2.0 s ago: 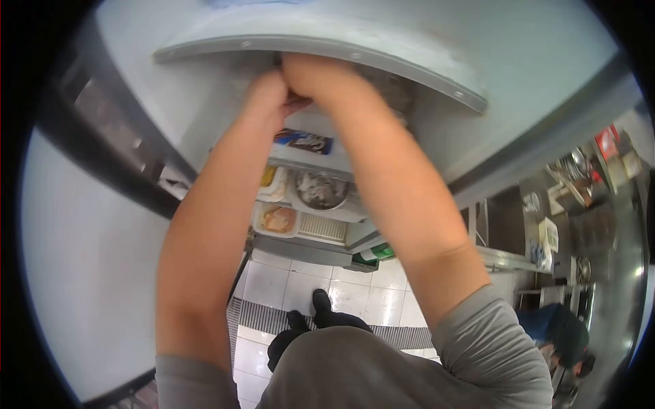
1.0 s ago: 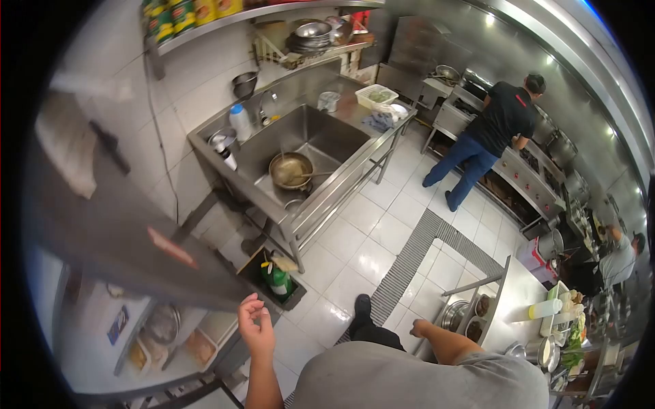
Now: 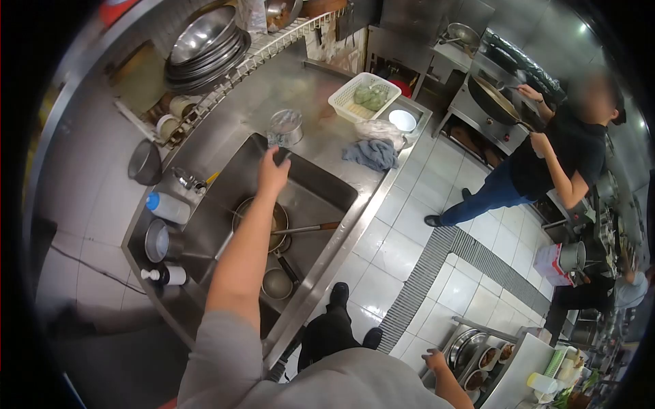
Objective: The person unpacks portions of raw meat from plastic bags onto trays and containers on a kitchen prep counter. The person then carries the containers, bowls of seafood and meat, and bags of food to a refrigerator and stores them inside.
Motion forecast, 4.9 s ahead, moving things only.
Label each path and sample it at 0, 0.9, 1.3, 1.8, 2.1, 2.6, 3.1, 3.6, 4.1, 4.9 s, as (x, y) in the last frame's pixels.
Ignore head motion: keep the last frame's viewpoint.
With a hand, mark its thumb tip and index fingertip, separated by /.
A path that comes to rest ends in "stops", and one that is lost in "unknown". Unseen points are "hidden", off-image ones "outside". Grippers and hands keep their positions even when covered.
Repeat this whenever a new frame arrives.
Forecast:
small steel pot covered with plastic wrap: (286, 128) (257, 203) outside outside outside outside stops
knotted plastic bag of pale meat: (380, 132) (380, 132) (380, 132) (380, 132) (380, 132) (380, 132) (380, 132) (380, 132) (367, 129) (253, 200)
left hand: (288, 158)/(277, 145) (264, 221)/(251, 222) outside outside outside unknown
right hand: (420, 354)/(426, 349) (428, 326)/(428, 315) (415, 327)/(416, 321) (405, 339)/(402, 336) (351, 376)/(345, 366) (346, 403)/(347, 391) (368, 344)/(371, 331) (319, 245)/(317, 231) (367, 130)/(372, 113) (272, 215)/(254, 189)

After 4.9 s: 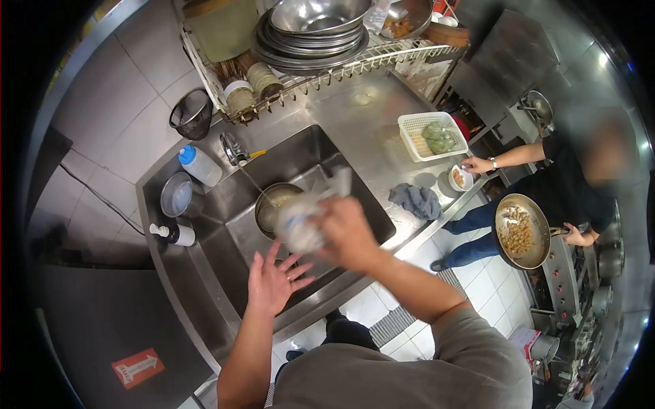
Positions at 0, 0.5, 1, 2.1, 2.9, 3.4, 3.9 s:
knotted plastic bag of pale meat: (304, 223) (235, 321) (240, 369) outside outside outside outside
white plastic basket with greens: (432, 136) (432, 135) (389, 149) outside outside stops
left hand: (260, 253)/(283, 240) (205, 333)/(225, 299) (222, 385)/(230, 362) outside outside outside outside
right hand: (317, 244)/(311, 216) (403, 155)/(423, 144) (382, 174)/(388, 166) outside outside outside outside

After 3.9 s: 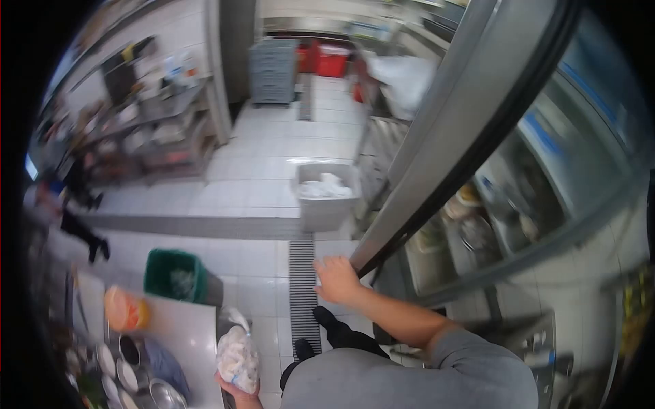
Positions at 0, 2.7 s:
knotted plastic bag of pale meat: (237, 357) (423, 371)
refrigerator door: (466, 138) (484, 234)
left hand: (215, 365)/(225, 342) (413, 375)/(419, 354)
right hand: (319, 286)/(324, 263) (542, 356)/(540, 354)

